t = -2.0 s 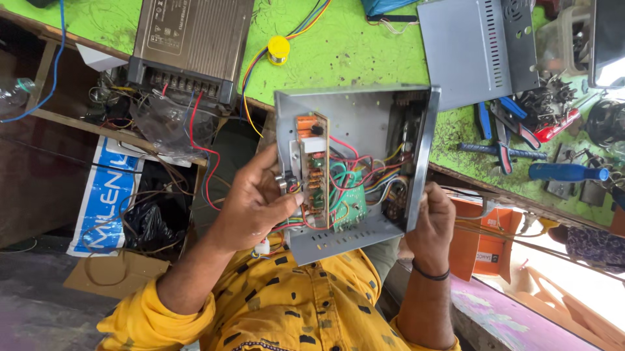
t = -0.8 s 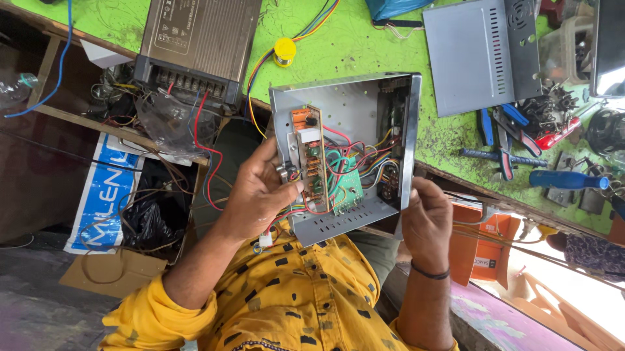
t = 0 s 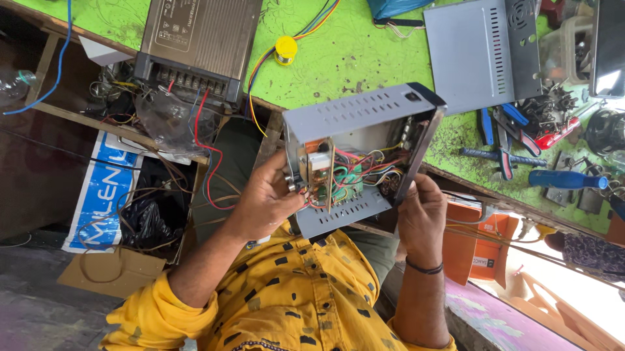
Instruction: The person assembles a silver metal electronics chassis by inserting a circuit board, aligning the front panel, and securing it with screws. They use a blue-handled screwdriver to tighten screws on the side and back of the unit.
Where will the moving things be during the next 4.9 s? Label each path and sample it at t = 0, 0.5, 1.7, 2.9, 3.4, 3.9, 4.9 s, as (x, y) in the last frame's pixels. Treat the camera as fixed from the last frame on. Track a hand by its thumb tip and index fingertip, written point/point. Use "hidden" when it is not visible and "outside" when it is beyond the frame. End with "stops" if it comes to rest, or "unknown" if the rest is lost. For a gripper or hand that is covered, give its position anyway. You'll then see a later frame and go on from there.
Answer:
open metal electronics chassis with circuit boards: (359, 156) (337, 154) (350, 141) (356, 144) (364, 148) (363, 166) (377, 136)
left hand: (306, 197)/(311, 147) (300, 186)/(300, 149) (320, 184)/(316, 155) (331, 193)/(329, 169) (334, 194)/(326, 157) (329, 198)/(323, 158) (341, 159)/(338, 133)
right hand: (410, 183)/(403, 177) (412, 182)/(409, 174) (350, 208)/(388, 165) (468, 224)/(469, 228) (471, 219)/(478, 204) (437, 192)/(447, 165) (444, 161)/(457, 151)

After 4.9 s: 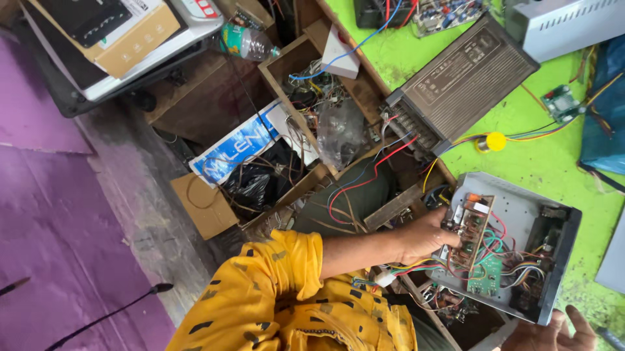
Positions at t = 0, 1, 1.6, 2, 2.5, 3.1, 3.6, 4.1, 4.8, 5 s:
open metal electronics chassis with circuit boards: (506, 247) (503, 254) (500, 261) (497, 263) (490, 262) (498, 272) (491, 275) (489, 276) (543, 345) (543, 326)
left hand: (460, 242)/(467, 221) (460, 247)/(475, 229) (458, 253)/(474, 237) (454, 254)/(471, 238) (447, 254)/(463, 237) (451, 262)/(472, 232) (440, 262)/(461, 236) (440, 266)/(463, 237) (456, 302)/(486, 293) (460, 298)/(494, 289)
right hand: (555, 313)/(574, 313) (545, 325)/(555, 318) (543, 338)/(563, 334) (542, 336)/(556, 332) (535, 329)/(546, 328) (527, 341)/(537, 335) outside/(553, 349) (531, 349)/(543, 347) outside outside

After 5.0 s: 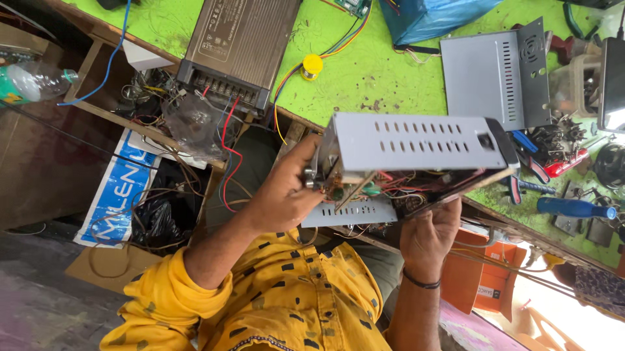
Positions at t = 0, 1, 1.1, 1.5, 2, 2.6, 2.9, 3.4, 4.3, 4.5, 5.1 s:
open metal electronics chassis with circuit boards: (405, 168) (358, 180) (359, 181) (347, 181) (343, 174) (351, 165) (363, 175) (369, 184) (352, 166) (354, 156) (380, 169)
left hand: (325, 188)/(342, 161) (309, 191)/(321, 164) (311, 195)/(325, 163) (314, 201)/(321, 187) (299, 191)/(304, 157) (309, 203)/(306, 149) (320, 213)/(324, 166) (335, 213)/(338, 185) (313, 198)/(313, 146) (314, 191)/(313, 139) (338, 201)/(338, 154)
right hand: (425, 202)/(443, 183) (428, 266)/(456, 245) (431, 261)/(452, 251) (418, 259)/(431, 252) (418, 246)/(439, 237) (368, 256)/(411, 228) (339, 254)/(392, 205) (334, 245)/(375, 199) (489, 219)/(445, 181) (480, 211)/(446, 188) (388, 239)/(396, 223)

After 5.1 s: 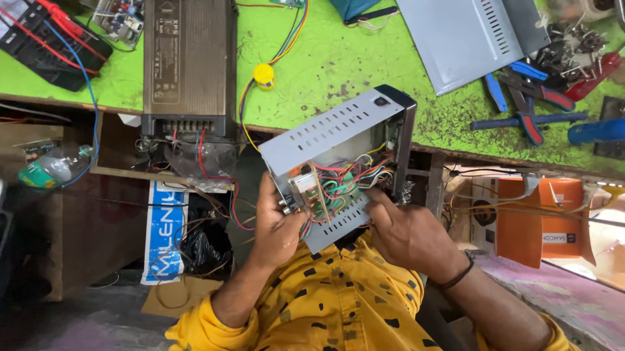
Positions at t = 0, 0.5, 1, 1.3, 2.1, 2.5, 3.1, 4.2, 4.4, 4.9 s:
open metal electronics chassis with circuit boards: (340, 166) (333, 173) (296, 141) (311, 151) (330, 157) (334, 167) (330, 169) (324, 148) (330, 154) (346, 176)
left hand: (307, 209)/(293, 164) (308, 210)/(299, 173) (275, 198)/(252, 151) (283, 201)/(266, 154) (300, 207)/(285, 161) (300, 210)/(283, 162) (299, 211)/(291, 174) (294, 195)/(275, 136) (304, 203)/(283, 149) (298, 215)/(288, 167)
right hand: (375, 230)/(377, 212) (378, 231)/(369, 209) (445, 171)/(453, 163) (459, 175)/(450, 158) (362, 237)/(352, 203) (365, 229)/(364, 191) (369, 226)/(373, 201) (386, 247)/(400, 233) (366, 239)/(383, 226) (367, 252)/(375, 247)

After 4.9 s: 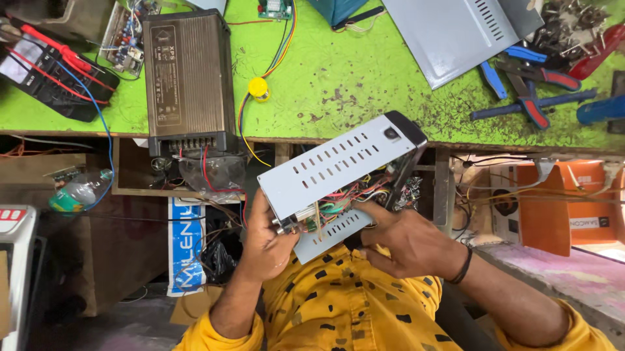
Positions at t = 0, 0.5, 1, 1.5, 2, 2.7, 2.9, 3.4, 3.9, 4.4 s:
open metal electronics chassis with circuit boards: (340, 183) (326, 177) (306, 166) (307, 167) (316, 160) (320, 163) (318, 154) (341, 145) (344, 153) (346, 154)
left hand: (298, 223)/(285, 180) (297, 216)/(278, 176) (283, 211)/(258, 163) (281, 219)/(255, 169) (289, 212)/(258, 164) (288, 209)/(275, 176) (293, 199)/(269, 153) (317, 182)/(303, 139) (313, 193)/(300, 144) (314, 190)/(308, 154)
right hand: (367, 253)/(374, 248) (372, 254)/(381, 245) (497, 163)/(473, 161) (493, 168)/(448, 151) (367, 239)/(372, 196) (392, 208)/(406, 192) (475, 156)/(465, 157) (488, 161)/(472, 162) (440, 177)/(441, 168) (444, 196)/(452, 191)

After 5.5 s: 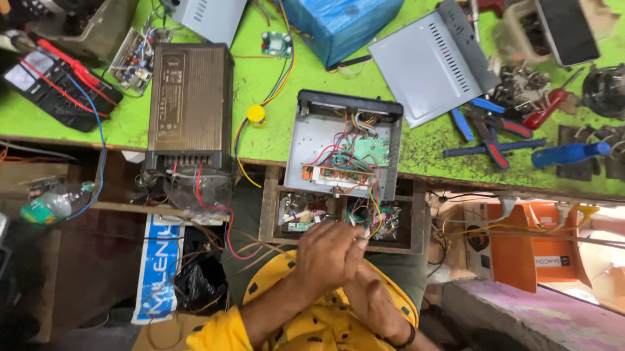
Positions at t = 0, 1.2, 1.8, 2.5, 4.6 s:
grey vented metal cover: (432, 64) (467, 39) (340, 172) (318, 150) (339, 238)
left hand: (363, 241)/(360, 234) (220, 238)/(231, 225) (290, 193)/(297, 154) (274, 162)/(283, 144) (317, 215)/(296, 199)
right hand: (378, 288)/(345, 259) (544, 31)/(541, 21) (405, 224)/(416, 197) (374, 217)/(369, 221) (361, 228)/(383, 218)

